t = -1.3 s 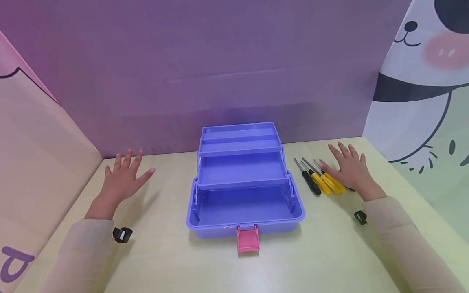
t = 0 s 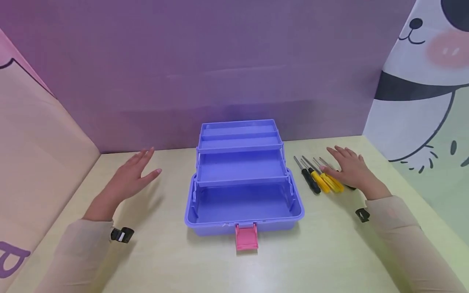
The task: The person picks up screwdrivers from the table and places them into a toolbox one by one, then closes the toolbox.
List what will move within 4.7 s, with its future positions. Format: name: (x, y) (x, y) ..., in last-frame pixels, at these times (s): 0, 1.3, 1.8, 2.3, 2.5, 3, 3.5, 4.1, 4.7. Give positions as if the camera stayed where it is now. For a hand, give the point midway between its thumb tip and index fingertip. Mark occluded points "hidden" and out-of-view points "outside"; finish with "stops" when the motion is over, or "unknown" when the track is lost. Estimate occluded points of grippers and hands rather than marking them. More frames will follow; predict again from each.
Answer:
left hand: (153, 160) (172, 173) (177, 177) (181, 187) (182, 190) (184, 194) (185, 197) (188, 201) (188, 203)

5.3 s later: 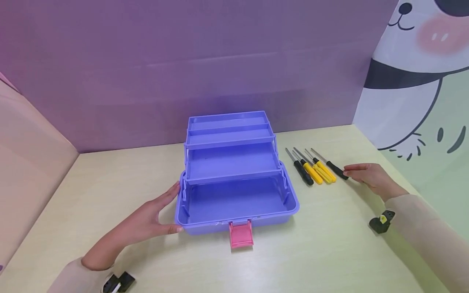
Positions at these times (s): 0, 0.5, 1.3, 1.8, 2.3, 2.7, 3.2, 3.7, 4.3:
slim black-handled screwdriver: (330, 164) (330, 164) (329, 164) (329, 164) (329, 165) (332, 163) (332, 163) (336, 158) (327, 153)
right hand: (333, 170) (331, 171) (329, 172) (329, 174) (330, 174) (333, 170) (335, 167) (342, 163) (334, 159)

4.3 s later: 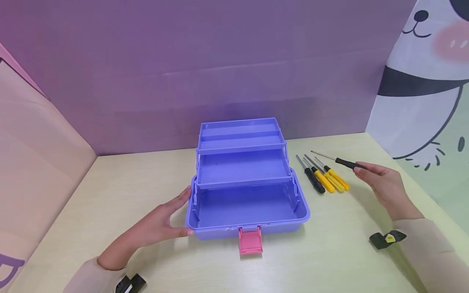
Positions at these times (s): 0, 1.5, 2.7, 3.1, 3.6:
slim black-handled screwdriver: (339, 160) (319, 156) (298, 159) (291, 161) (281, 165)
right hand: (346, 166) (328, 160) (309, 162) (302, 164) (292, 167)

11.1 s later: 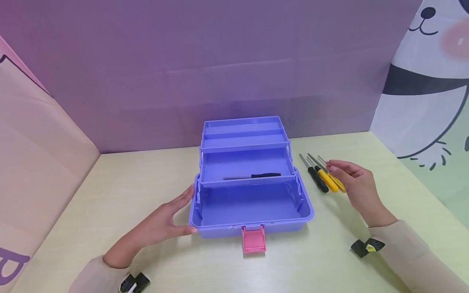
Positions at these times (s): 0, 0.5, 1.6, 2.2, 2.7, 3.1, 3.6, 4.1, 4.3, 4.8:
right hand: (320, 164) (339, 161) (337, 175) (336, 177) (335, 178) (333, 180) (335, 178) (340, 174) (340, 174) (342, 170)

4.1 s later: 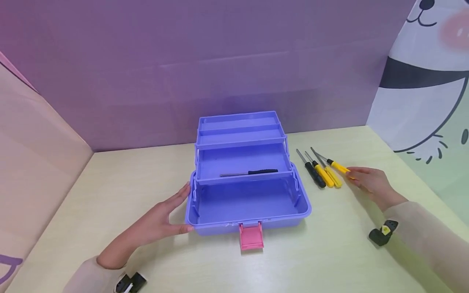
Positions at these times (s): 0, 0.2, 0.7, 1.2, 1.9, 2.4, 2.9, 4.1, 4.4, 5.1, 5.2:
yellow screwdriver with black collar: (336, 165) (335, 165) (336, 163) (335, 159) (334, 150) (327, 150) (320, 151) (286, 159) (282, 160) (273, 161) (272, 161)
right hand: (337, 170) (337, 169) (339, 165) (337, 162) (340, 154) (332, 154) (328, 155) (295, 161) (291, 162) (281, 160) (281, 160)

